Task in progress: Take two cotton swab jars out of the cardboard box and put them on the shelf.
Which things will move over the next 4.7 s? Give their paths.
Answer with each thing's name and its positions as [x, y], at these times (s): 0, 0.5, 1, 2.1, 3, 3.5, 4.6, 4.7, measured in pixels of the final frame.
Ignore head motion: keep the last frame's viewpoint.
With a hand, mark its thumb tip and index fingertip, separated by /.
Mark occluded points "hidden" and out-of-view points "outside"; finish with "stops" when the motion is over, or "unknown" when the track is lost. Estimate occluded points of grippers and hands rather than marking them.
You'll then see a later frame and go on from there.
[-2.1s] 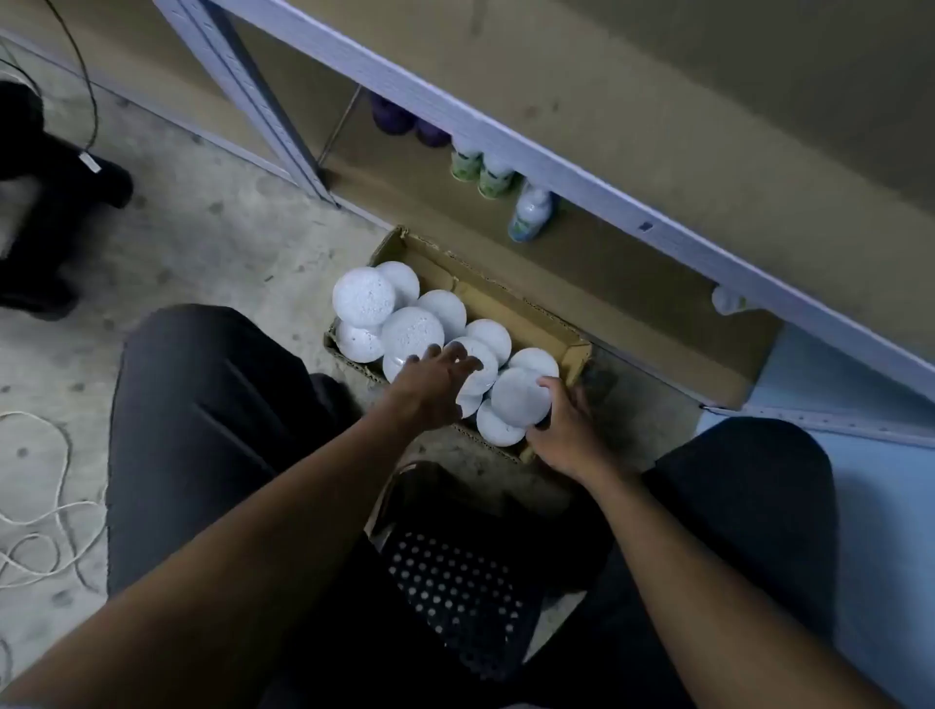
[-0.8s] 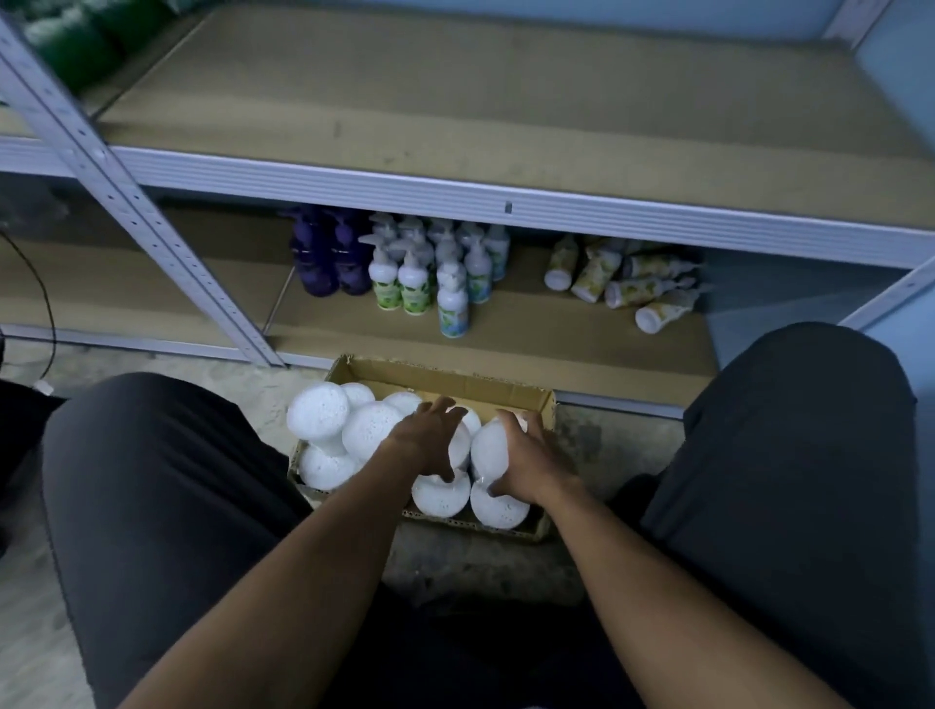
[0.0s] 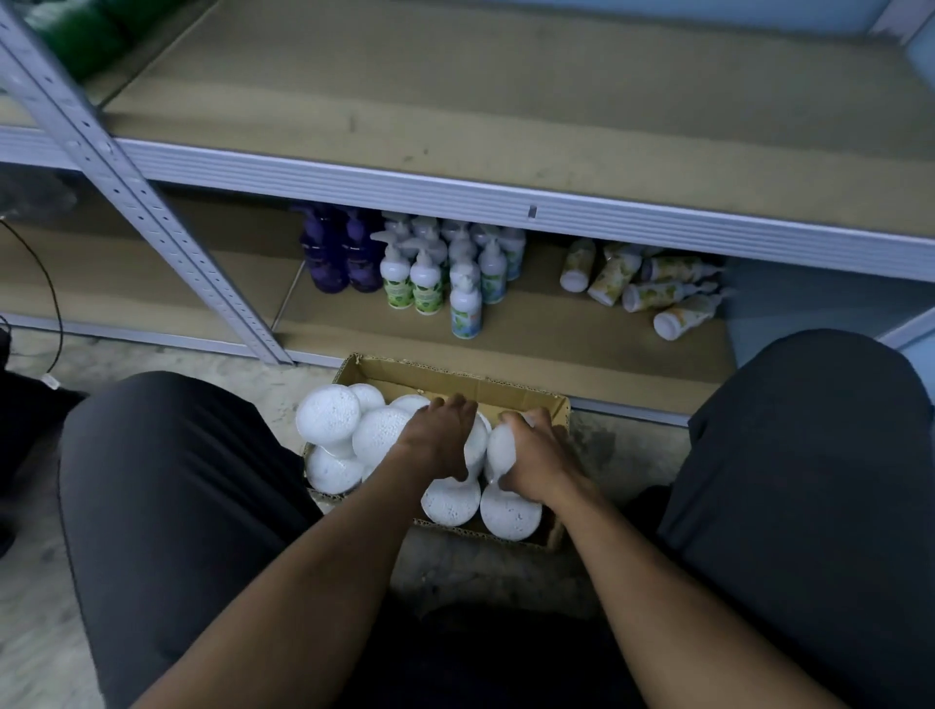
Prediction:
white cotton swab jar: [470, 446] [495, 371] [651, 129] [725, 121] [781, 89] [800, 60] [813, 23] [814, 21]
white cotton swab jar: [501, 452] [565, 386] [787, 132] [830, 130] [873, 97] [890, 67] [901, 23] [900, 23]
left hand: [465, 474]/[469, 405] [504, 401]/[505, 325] [688, 139]/outside [743, 134]/[787, 44] [798, 91]/[835, 21] [823, 62]/outside [853, 15]/outside [855, 14]/outside
right hand: [497, 483]/[500, 420] [543, 395]/[558, 303] [757, 132]/[778, 8] [827, 134]/[845, 35] [890, 101]/[884, 26] [899, 69]/[896, 5] [905, 21]/outside [904, 20]/outside

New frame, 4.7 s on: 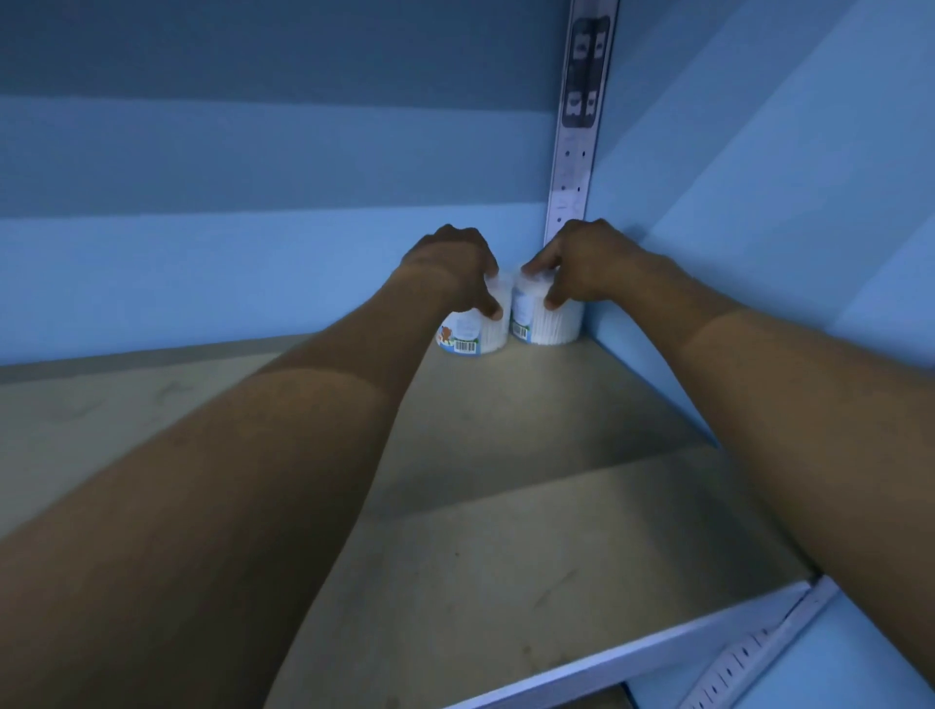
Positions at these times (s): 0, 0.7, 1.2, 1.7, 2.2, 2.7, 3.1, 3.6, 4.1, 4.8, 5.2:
left hand: [503, 311]/[490, 264] [501, 290]/[487, 245] [475, 334]/[460, 259] [270, 531]/[275, 392] outside outside outside outside outside unknown
right hand: [547, 307]/[527, 267] [538, 289]/[522, 248] [525, 313]/[523, 267] [356, 481]/[344, 381] outside outside outside outside outside unknown

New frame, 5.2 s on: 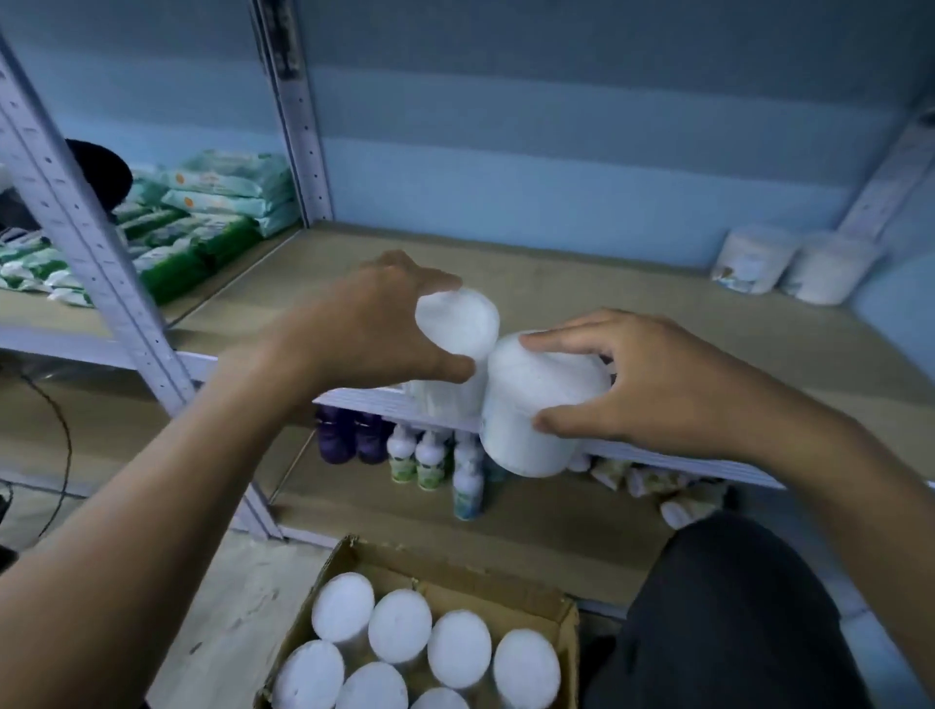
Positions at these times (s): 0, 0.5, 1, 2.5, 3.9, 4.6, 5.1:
white cotton swab jar: [453, 348] [636, 334] [640, 347] [633, 289] [630, 246] [638, 235] [638, 235]
white cotton swab jar: [536, 403] [731, 361] [739, 365] [699, 297] [685, 250] [701, 236] [701, 236]
left hand: [474, 368]/[467, 277] [671, 334]/[648, 265] [683, 356]/[654, 282] [640, 289]/[647, 262] [644, 238]/[648, 218] [623, 256]/[625, 226] [560, 316]/[564, 274]
right hand: [535, 424]/[514, 333] [725, 362]/[710, 301] [724, 375]/[719, 305] [706, 295]/[685, 262] [693, 247]/[684, 219] [670, 263]/[677, 234] [587, 330]/[592, 295]

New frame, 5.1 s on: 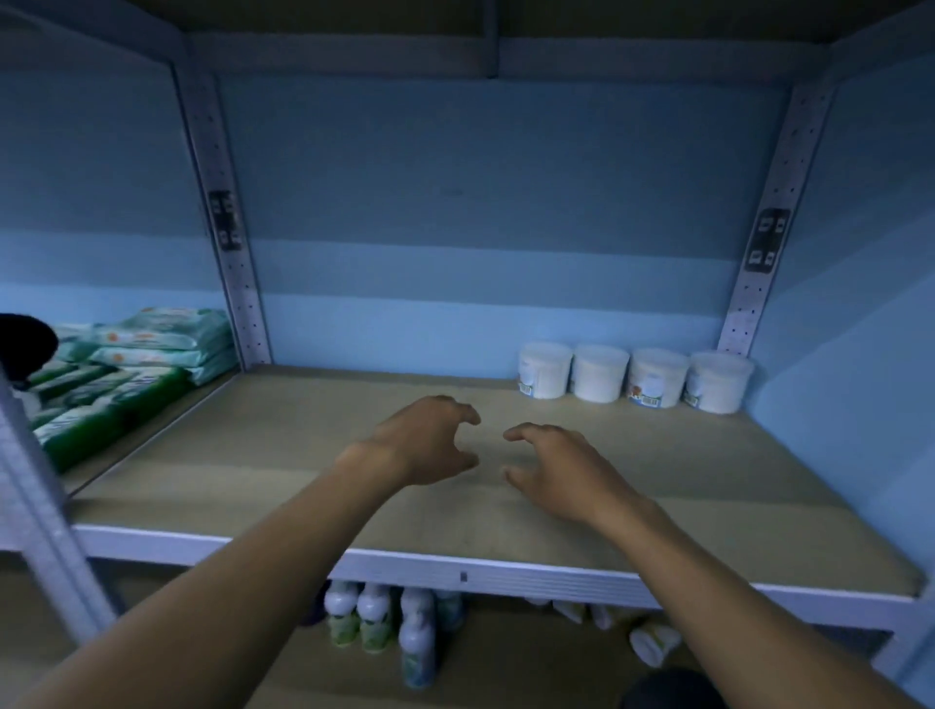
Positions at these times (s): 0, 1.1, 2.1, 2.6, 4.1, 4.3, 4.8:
white cotton swab jar: hidden outside outside outside outside [258, 605] [391, 490]
white cotton swab jar: hidden outside outside outside outside [359, 664] [487, 501]
left hand: [476, 456]/[478, 413] outside outside outside [244, 706]/[266, 573] [309, 584]/[321, 472] [435, 471]/[403, 425]
right hand: [502, 467]/[506, 430] outside outside outside outside/[291, 640] [400, 633]/[348, 535] [494, 491]/[464, 428]

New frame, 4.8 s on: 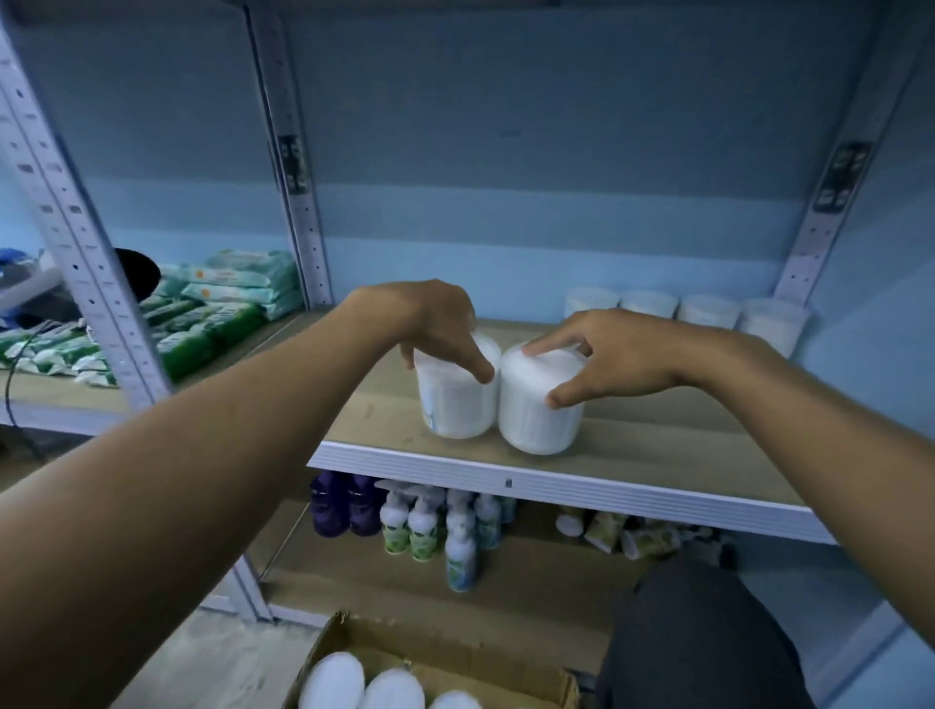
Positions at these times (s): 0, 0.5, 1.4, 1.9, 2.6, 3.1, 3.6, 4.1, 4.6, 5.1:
white cotton swab jar: [457, 387] [472, 400] [482, 375] [487, 340] [496, 316] [497, 311] [498, 308] stops
white cotton swab jar: [541, 398] [550, 407] [537, 373] [537, 342] [542, 320] [542, 313] stops
left hand: [493, 379]/[462, 344] [507, 394]/[492, 345] [489, 377]/[499, 337] [494, 340]/[500, 308] [504, 311]/[509, 286] [506, 306]/[509, 281] [509, 309]/[509, 275] [458, 351]/[455, 319] [394, 505]/[393, 465] [338, 661]/[340, 604]
right hand: [545, 396]/[519, 345] [548, 408]/[532, 354] [551, 365]/[538, 347] [544, 335]/[531, 317] [544, 322]/[537, 300] [544, 313]/[536, 293] [539, 314]/[533, 282] [488, 354]/[491, 317] [398, 502]/[392, 455] [397, 654]/[389, 595]

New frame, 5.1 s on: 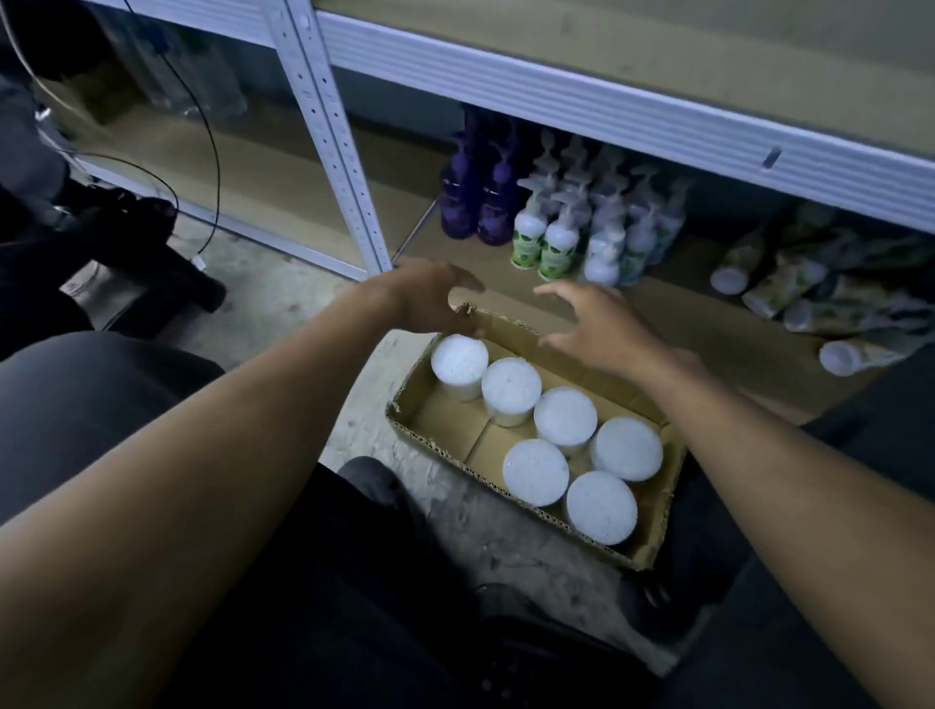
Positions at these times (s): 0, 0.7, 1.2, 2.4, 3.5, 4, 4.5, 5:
white cotton swab jar: [459, 364] [470, 367] [472, 367] [476, 333] [923, 16] outside outside outside
white cotton swab jar: [511, 390] [503, 388] [504, 390] [540, 344] outside outside outside outside
left hand: [483, 332]/[481, 288] [465, 391]/[471, 345] [466, 391]/[473, 333] [494, 348]/[483, 281] outside outside outside outside
right hand: [540, 341]/[536, 289] [492, 416]/[502, 351] [499, 412]/[506, 349] [539, 375]/[542, 287] outside outside outside outside

